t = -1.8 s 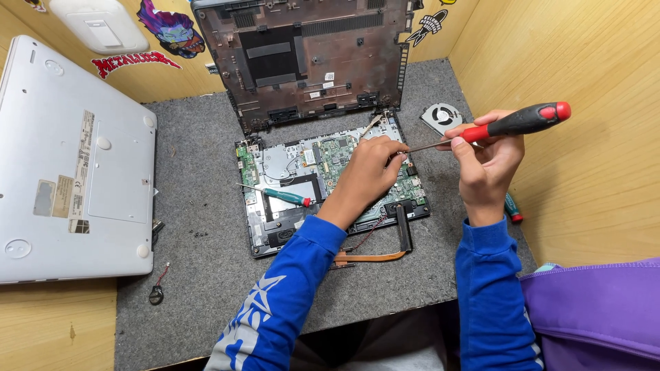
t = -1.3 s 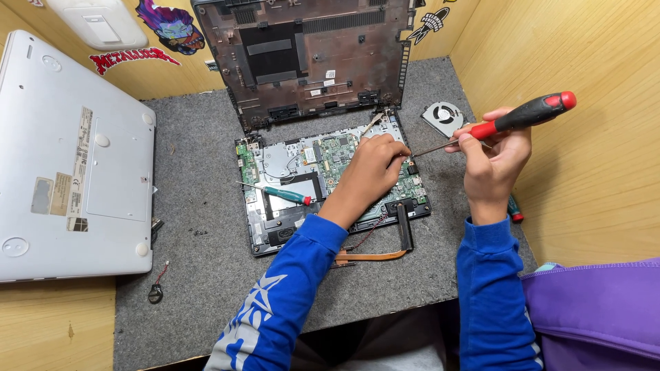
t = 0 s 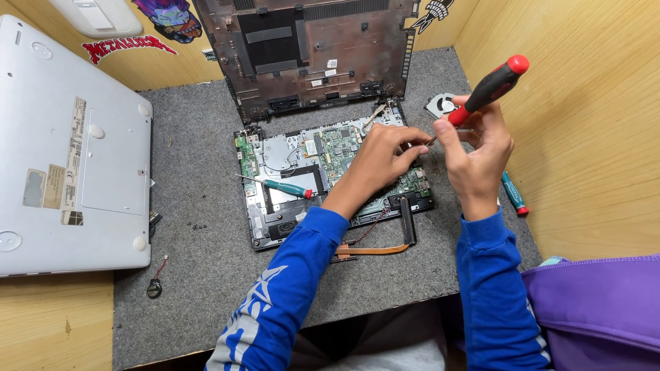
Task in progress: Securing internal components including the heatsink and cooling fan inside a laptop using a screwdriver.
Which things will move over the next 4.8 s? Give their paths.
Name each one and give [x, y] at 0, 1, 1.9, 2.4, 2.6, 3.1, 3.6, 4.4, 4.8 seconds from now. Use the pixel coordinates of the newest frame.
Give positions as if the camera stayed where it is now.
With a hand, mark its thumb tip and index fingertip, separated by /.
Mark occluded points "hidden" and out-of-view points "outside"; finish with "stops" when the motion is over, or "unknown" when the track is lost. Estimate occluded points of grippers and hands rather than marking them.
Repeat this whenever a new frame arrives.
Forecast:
red and black screwdriver: [466, 110] [466, 116] [461, 117] [448, 113] [462, 116] [473, 120] [455, 121] [466, 115] [451, 103]
right hand: [438, 116]/[457, 99] [429, 120]/[448, 100] [434, 126]/[443, 110] [449, 119]/[448, 96] [437, 120]/[447, 111] [446, 125]/[445, 97] [419, 128]/[450, 125] [433, 118]/[463, 120] [440, 128]/[441, 96]

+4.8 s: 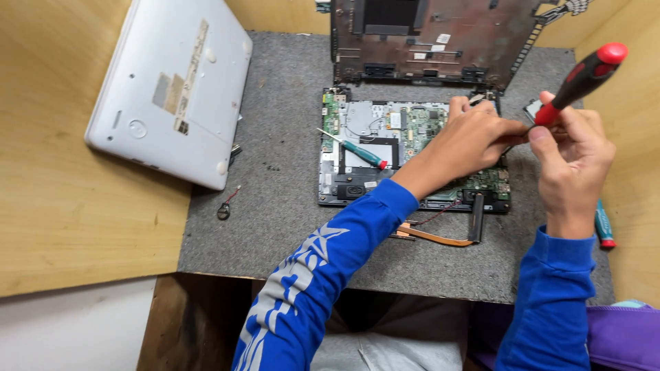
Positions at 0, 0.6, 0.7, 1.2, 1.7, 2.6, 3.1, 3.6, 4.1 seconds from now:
red and black screwdriver: [558, 103] [556, 129] [547, 129] [545, 129] [554, 128] [527, 93] [515, 104] stops
left hand: [515, 137]/[522, 143] [265, 144]/[271, 130] [244, 176]/[246, 161] [246, 158]/[252, 161] [257, 160]/[257, 164] [407, 127]/[411, 134] [405, 126]/[407, 122] [404, 124]/[410, 125] [402, 121]/[410, 127]
right hand: [536, 127]/[549, 94] [543, 123]/[563, 120] [527, 125]/[550, 120] [523, 125]/[538, 121] [525, 124]/[545, 120] [504, 92]/[519, 82] [498, 101]/[511, 92] stops

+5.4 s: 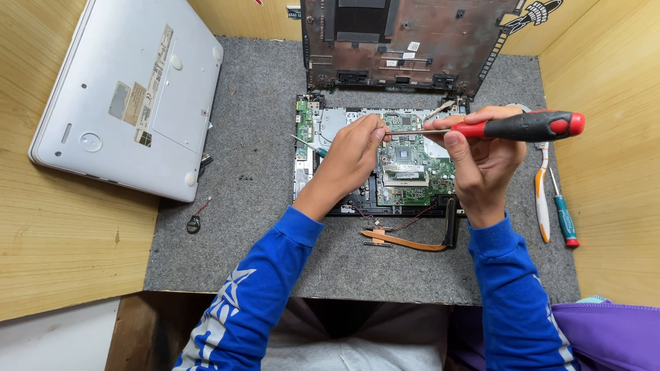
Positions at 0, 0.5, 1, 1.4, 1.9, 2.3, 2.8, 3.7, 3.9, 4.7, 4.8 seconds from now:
red and black screwdriver: [484, 129] [526, 111] [514, 107] [511, 107] [498, 108] [500, 98] [503, 110] [500, 112] [495, 111] [497, 107] [499, 112]
tiny black screw: [387, 133] [424, 139] [439, 155] [438, 156] [436, 156] hidden hidden hidden hidden hidden hidden
left hand: [379, 127]/[387, 140] [381, 131]/[398, 128] [404, 162]/[406, 156] [405, 161]/[405, 158] [423, 161]/[425, 148] [454, 145]/[457, 145] [459, 146]/[460, 149] [460, 143]/[466, 147] [468, 150]/[462, 144] [458, 142]/[462, 143] [458, 143]/[454, 150]
right hand: [449, 126]/[469, 121] [497, 109]/[513, 103] [485, 105]/[504, 97] [483, 104]/[501, 97] [464, 111]/[490, 105] [488, 107]/[491, 87] [473, 118]/[491, 88] [481, 119]/[488, 88] [458, 122]/[481, 105] [484, 120]/[489, 83] [470, 120]/[480, 107]

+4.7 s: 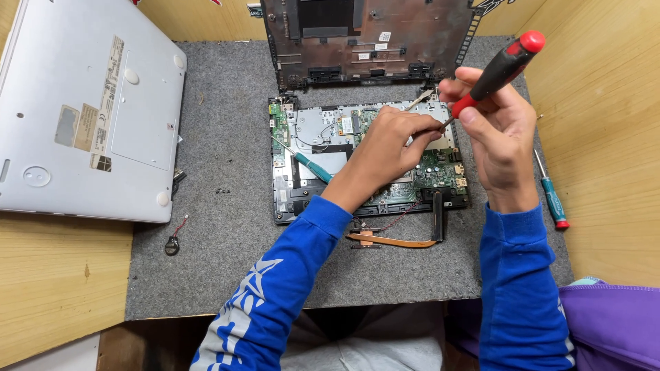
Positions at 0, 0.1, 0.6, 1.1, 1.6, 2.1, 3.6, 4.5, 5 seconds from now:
red and black screwdriver: [473, 97] [476, 102] [470, 98] [479, 101] [489, 96] [491, 96] [466, 108] [463, 118] [461, 120]
left hand: [437, 136]/[441, 136] [437, 137]/[434, 144] [451, 143]/[448, 130] [439, 137]/[444, 137] [199, 187]/[206, 169] [208, 198]/[210, 200] [351, 120]/[352, 111] [343, 109]/[349, 118] [349, 116]/[348, 118]
right hand: [461, 112]/[464, 72] [447, 112]/[456, 97] [455, 111]/[454, 90] [444, 119]/[460, 96] [484, 80]/[487, 90] [494, 78]/[489, 90] [440, 111]/[461, 97] [438, 122]/[455, 108] [434, 124]/[452, 111]

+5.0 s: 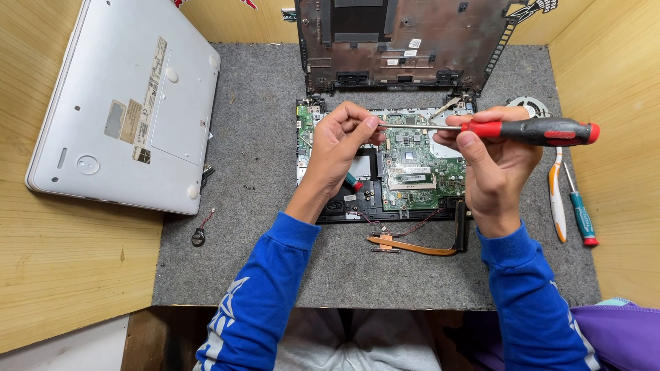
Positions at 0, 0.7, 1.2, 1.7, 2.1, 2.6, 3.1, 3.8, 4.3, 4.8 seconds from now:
red and black screwdriver: [490, 129] [491, 126] [498, 129] [490, 137] [500, 120] [533, 82] [508, 74] [501, 75] [473, 50] [469, 46]
tiny black screw: [379, 125] [384, 120] [388, 130] [388, 133] [395, 137] [429, 119] [423, 118] [421, 117] hidden hidden
left hand: [376, 120]/[374, 122] [383, 127]/[390, 125] [388, 136]/[395, 133] [387, 136]/[393, 132] [391, 142]/[397, 134] [407, 162]/[406, 146] [407, 164]/[409, 145] [405, 163]/[408, 146] [451, 104]/[436, 97] [442, 100]/[449, 73]
right hand: [461, 132]/[480, 119] [464, 128]/[483, 115] [466, 132]/[478, 120] [458, 141]/[471, 126] [471, 122]/[485, 111] [505, 76]/[520, 68] [480, 71]/[499, 61] [471, 74]/[487, 68] [441, 60]/[465, 36] [448, 62]/[461, 37]

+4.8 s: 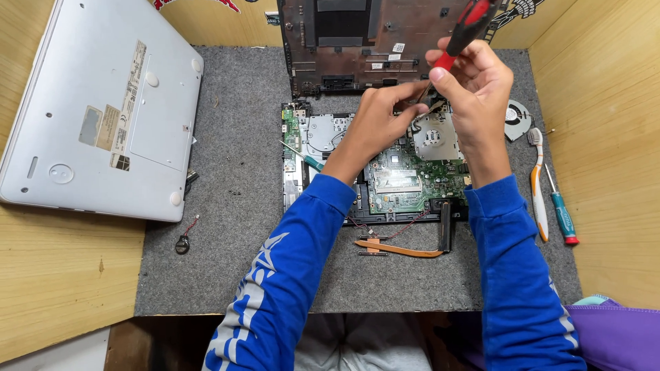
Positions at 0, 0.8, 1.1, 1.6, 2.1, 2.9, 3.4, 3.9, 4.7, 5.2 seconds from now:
red and black screwdriver: [450, 54] [450, 61] [458, 61] [446, 61] [450, 63] [439, 61] [510, 106] [470, 102] [465, 94] [474, 94]
left hand: [426, 106]/[432, 80] [432, 100]/[437, 79] [434, 100]/[435, 95] [422, 98]/[436, 91] [434, 101]/[432, 107] [435, 97]/[426, 108] [381, 94]/[383, 74] [226, 211]/[228, 195] [226, 211]/[222, 214] [352, 115]/[358, 120]
right hand: [430, 69]/[442, 45] [432, 74]/[440, 53] [442, 73]/[443, 35] [438, 77]/[438, 44] [427, 73]/[434, 38] [428, 74]/[429, 53] [473, 102]/[513, 101] [473, 88]/[490, 93] [460, 84]/[473, 88] [471, 87]/[486, 88]

